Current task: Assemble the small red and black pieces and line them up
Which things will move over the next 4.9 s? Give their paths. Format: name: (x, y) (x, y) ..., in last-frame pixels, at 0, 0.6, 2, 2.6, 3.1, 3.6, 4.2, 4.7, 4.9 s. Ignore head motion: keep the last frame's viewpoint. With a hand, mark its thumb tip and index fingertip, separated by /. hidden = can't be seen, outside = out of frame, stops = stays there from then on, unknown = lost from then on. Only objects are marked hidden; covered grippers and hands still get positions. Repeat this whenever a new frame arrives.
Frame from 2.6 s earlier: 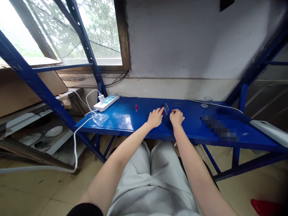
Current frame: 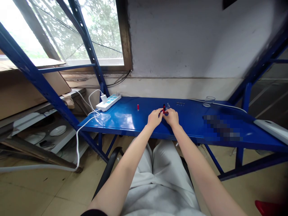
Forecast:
small red sleeve: (164, 112) (163, 113) (141, 108) stops
left hand: (162, 113)/(163, 109) (161, 113)/(162, 112) (141, 105)/(140, 106) (141, 105)/(140, 105) (141, 105)/(140, 105) (141, 105)/(140, 105) (160, 109)/(165, 104) (163, 114)/(166, 106) (161, 112)/(164, 108)
right hand: (163, 113)/(164, 114) (162, 114)/(163, 116) (160, 112)/(162, 116) (160, 112)/(162, 117) (160, 112)/(162, 117) (161, 112)/(162, 116) (171, 113)/(170, 113) (170, 115)/(166, 114) (170, 115)/(166, 114)

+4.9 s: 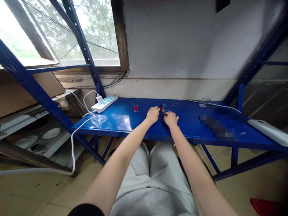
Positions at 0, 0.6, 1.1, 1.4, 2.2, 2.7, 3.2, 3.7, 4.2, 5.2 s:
small black sleeve: (159, 112) (156, 112) (154, 112) (154, 112) (153, 111) (151, 111) (154, 111) (156, 113) stops
left hand: (158, 113)/(160, 109) (154, 113)/(153, 113) (152, 113)/(151, 113) (151, 113)/(151, 113) (151, 112)/(150, 113) (148, 111)/(149, 111) (153, 113)/(152, 108) (153, 113)/(153, 111) (154, 114)/(154, 113) (155, 115)/(156, 114)
right hand: (167, 116)/(163, 115) (167, 115)/(165, 111) (166, 116)/(164, 114) (166, 116)/(168, 114) (163, 112)/(164, 113) (160, 114)/(160, 115) (159, 114)/(159, 114) (159, 115)/(158, 112) (159, 116)/(158, 111) (159, 115)/(157, 115)

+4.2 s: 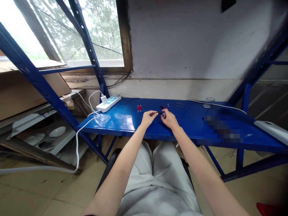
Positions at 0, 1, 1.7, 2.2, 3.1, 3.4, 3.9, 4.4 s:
small black sleeve: (160, 113) (160, 114) (161, 114) (161, 112) (144, 108) stops
left hand: (158, 114)/(158, 112) (159, 115)/(159, 114) (159, 114)/(159, 113) (159, 113)/(160, 112) (143, 105)/(144, 107) stops

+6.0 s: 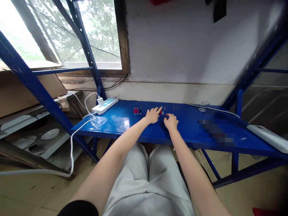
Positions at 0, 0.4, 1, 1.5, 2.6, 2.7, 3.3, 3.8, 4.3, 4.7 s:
small red sleeve: (161, 113) (161, 112) (154, 112) (152, 114) (152, 114) (152, 114) (157, 116) stops
left hand: (158, 115)/(162, 107) (158, 115)/(162, 110) (152, 114)/(152, 113) (151, 115)/(151, 115) (150, 115)/(150, 114) (150, 114)/(150, 113) (156, 117)/(156, 114) (155, 116)/(155, 115) stops
right hand: (167, 118)/(165, 115) (165, 119)/(164, 116) (160, 117)/(160, 115) (159, 117)/(160, 114) (162, 112)/(161, 112) (162, 112)/(161, 112) (161, 113)/(160, 114) (162, 112)/(161, 113) (160, 115)/(158, 114) (159, 118)/(157, 115)

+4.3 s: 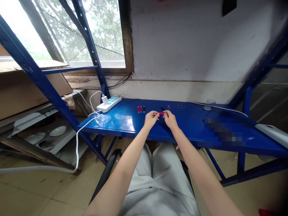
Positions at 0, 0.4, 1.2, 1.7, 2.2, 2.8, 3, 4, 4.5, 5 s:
small red sleeve: (161, 113) (160, 114) (161, 113) (161, 112) (162, 113) (158, 109) (150, 109) stops
small clear tube: hidden hidden hidden hidden hidden (159, 112) (150, 112) (147, 112) stops
left hand: (159, 114)/(159, 114) (158, 114)/(158, 114) (159, 113)/(159, 113) (160, 109)/(159, 110) (160, 110)/(160, 111) (153, 107)/(157, 106) (148, 107)/(151, 106) stops

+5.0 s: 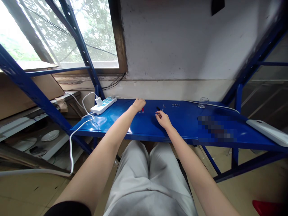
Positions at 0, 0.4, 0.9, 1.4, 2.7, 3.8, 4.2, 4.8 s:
small black sleeve: (158, 109) (158, 109) (158, 109) (158, 109) (158, 108) (150, 113) (150, 112) (147, 113)
small clear tube: (163, 110) (163, 110) (163, 110) (163, 110) (163, 110) (160, 111) (159, 108) (154, 110)
left hand: (141, 106)/(144, 106) (141, 106)/(144, 106) (142, 105)/(144, 106) (154, 106)/(155, 104) (160, 109)/(158, 106) (155, 112)/(153, 110) (154, 112)/(153, 109) (151, 111)/(150, 109)
right hand: (156, 115)/(155, 114) (156, 115)/(155, 114) (157, 114)/(156, 113) (171, 110)/(169, 109) (163, 114)/(162, 113) (160, 112)/(160, 111) (164, 109)/(163, 108) (158, 111)/(157, 111)

